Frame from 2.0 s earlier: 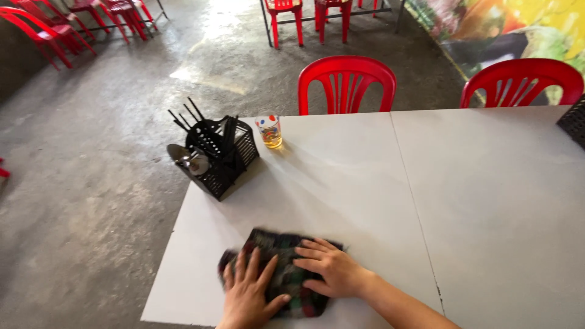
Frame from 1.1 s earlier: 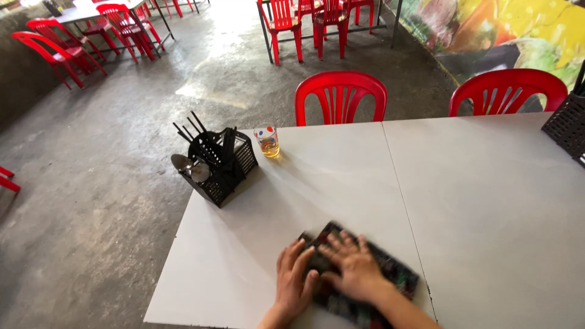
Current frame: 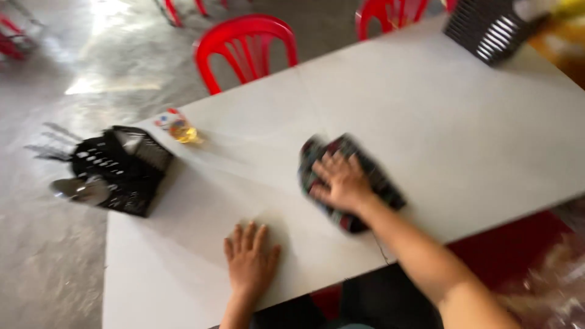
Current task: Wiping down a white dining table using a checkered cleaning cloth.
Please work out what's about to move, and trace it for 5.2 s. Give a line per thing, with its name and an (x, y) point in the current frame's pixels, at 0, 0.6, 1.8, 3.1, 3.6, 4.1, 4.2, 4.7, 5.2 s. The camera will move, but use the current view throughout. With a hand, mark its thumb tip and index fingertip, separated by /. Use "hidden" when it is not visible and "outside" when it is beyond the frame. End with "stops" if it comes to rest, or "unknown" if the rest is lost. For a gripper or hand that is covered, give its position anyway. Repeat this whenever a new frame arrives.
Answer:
dark checkered cleaning cloth: (347, 183) (517, 160) hidden (399, 89) (318, 103) (325, 88) (357, 79) (413, 103) (329, 108)
left hand: (277, 247)/(261, 226) (287, 236)/(276, 218) (363, 160)/(346, 140) (370, 167)/(352, 138) (365, 198)/(368, 196) (352, 182)/(350, 184) (357, 176)/(348, 182) (360, 176)/(357, 163) (348, 158)/(345, 160)
right hand: (316, 191)/(319, 165) (486, 132)/(521, 121) (445, 140)/(455, 118) (368, 81)/(390, 58) (292, 120)/(286, 98) (296, 91)/(299, 73) (328, 78)/(335, 60) (383, 93)/(403, 76) (299, 114)/(303, 91)

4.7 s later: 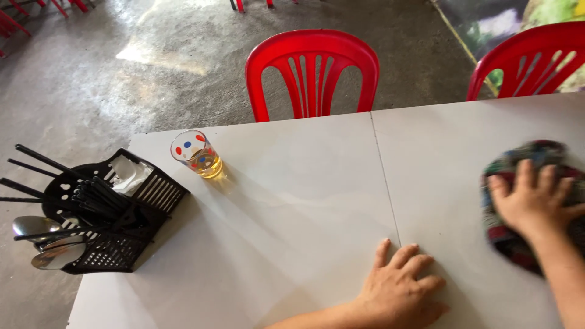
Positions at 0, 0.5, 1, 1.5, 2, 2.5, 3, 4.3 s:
dark checkered cleaning cloth: (537, 205) (411, 179) (557, 191) (492, 215) (396, 195) (340, 156) (298, 138) (374, 189)
left hand: (442, 312)/(440, 285) (430, 280)/(424, 280) (431, 284)/(426, 285) (425, 269)/(422, 273) (435, 265)/(426, 237) (375, 153)/(359, 131) (330, 128)/(298, 112) (357, 159)/(346, 140)
right hand: (493, 176)/(530, 159) (366, 175)/(379, 144) (517, 160)/(553, 146) (439, 188)/(472, 166) (378, 168)/(381, 154) (436, 146)/(437, 146) (397, 166)/(408, 153) (359, 198)/(361, 156)

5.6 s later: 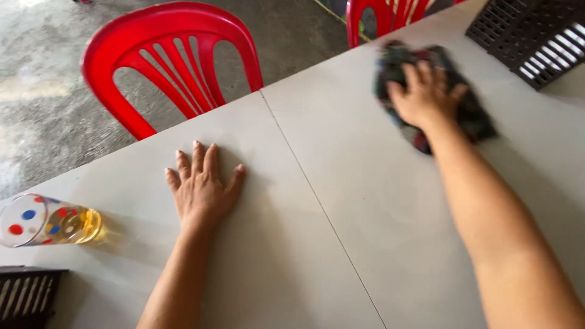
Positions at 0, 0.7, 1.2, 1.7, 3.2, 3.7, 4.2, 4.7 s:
dark checkered cleaning cloth: (430, 96) (295, 132) (499, 137) (566, 202) (208, 162) (183, 168) (233, 244) outside
left hand: (239, 167)/(209, 146) (243, 166)/(213, 143) (245, 165)/(214, 143) (248, 168)/(214, 146) (243, 159)/(217, 132) (221, 161)/(196, 135) (252, 260)/(232, 227) outside
right hand: (385, 89)/(401, 66) (250, 147)/(256, 110) (450, 132)/(467, 101) (549, 175)/(554, 151) (247, 124)/(243, 118) (213, 154)/(210, 132) (246, 255)/(243, 215) outside

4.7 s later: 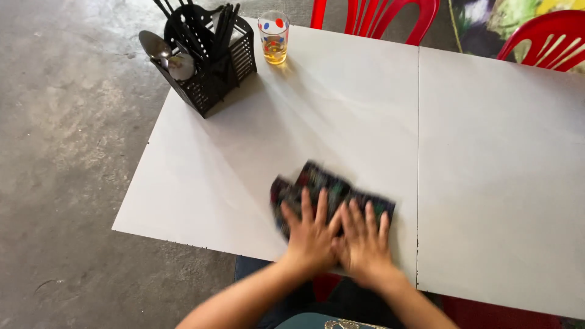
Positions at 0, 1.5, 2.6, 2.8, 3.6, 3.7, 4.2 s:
dark checkered cleaning cloth: (329, 210) (226, 162) (431, 210) (422, 229) (493, 245) (486, 252) (360, 201)
left hand: (341, 241)/(342, 205) (247, 171)/(227, 146) (315, 223)/(306, 198) (317, 224)/(309, 197) (314, 224)/(307, 199) (315, 224)/(308, 199) (310, 223)/(303, 191)
right hand: (335, 242)/(346, 208) (331, 178)/(348, 159) (381, 193)/(396, 171) (371, 213)/(387, 189) (446, 214)/(469, 197) (441, 222)/(465, 206) (316, 214)/(319, 183)

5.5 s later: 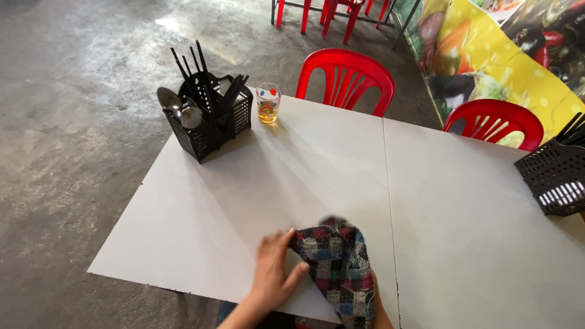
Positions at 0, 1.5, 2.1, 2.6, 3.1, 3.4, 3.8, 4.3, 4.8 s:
dark checkered cleaning cloth: (336, 267) (339, 280) (348, 312) (380, 317) (383, 319) (400, 322) (397, 304) (367, 293) (358, 286)
left hand: (306, 264)/(290, 231) (336, 319)/(346, 273) outside (345, 323)/(341, 308) (343, 322)/(345, 308) (333, 318)/(334, 309) (305, 286)/(305, 284) (281, 262)/(281, 261) (305, 269)/(310, 261)
right hand: (350, 247)/(343, 240) (353, 314)/(355, 296) outside (417, 311)/(415, 293) (425, 321)/(426, 299) (484, 325)/(473, 305) (498, 295)/(493, 291) (461, 273)/(459, 266) (416, 270)/(408, 265)

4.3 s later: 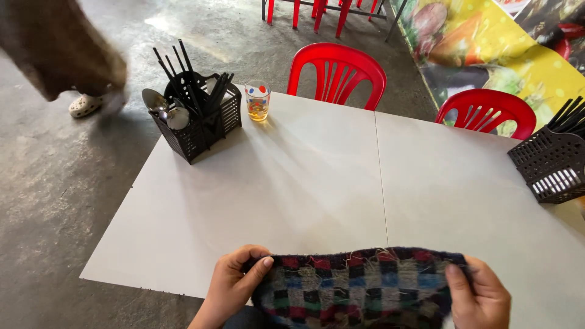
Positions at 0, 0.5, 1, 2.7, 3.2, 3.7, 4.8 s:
dark checkered cleaning cloth: (358, 290) (349, 283) (337, 275) (349, 273) (347, 249) (324, 229) (308, 237)
left hand: (270, 261)/(271, 260) (294, 268)/(299, 260) (321, 306)/(345, 280) (294, 279)/(294, 260) (278, 235)/(264, 206) (267, 242)/(258, 218) (264, 242)/(258, 219)
right hand: (452, 267)/(450, 259) (406, 265)/(399, 261) (352, 294)/(351, 268) (409, 255)/(406, 249) (368, 225)/(392, 204) (300, 248)/(304, 218) (287, 265)/(285, 233)

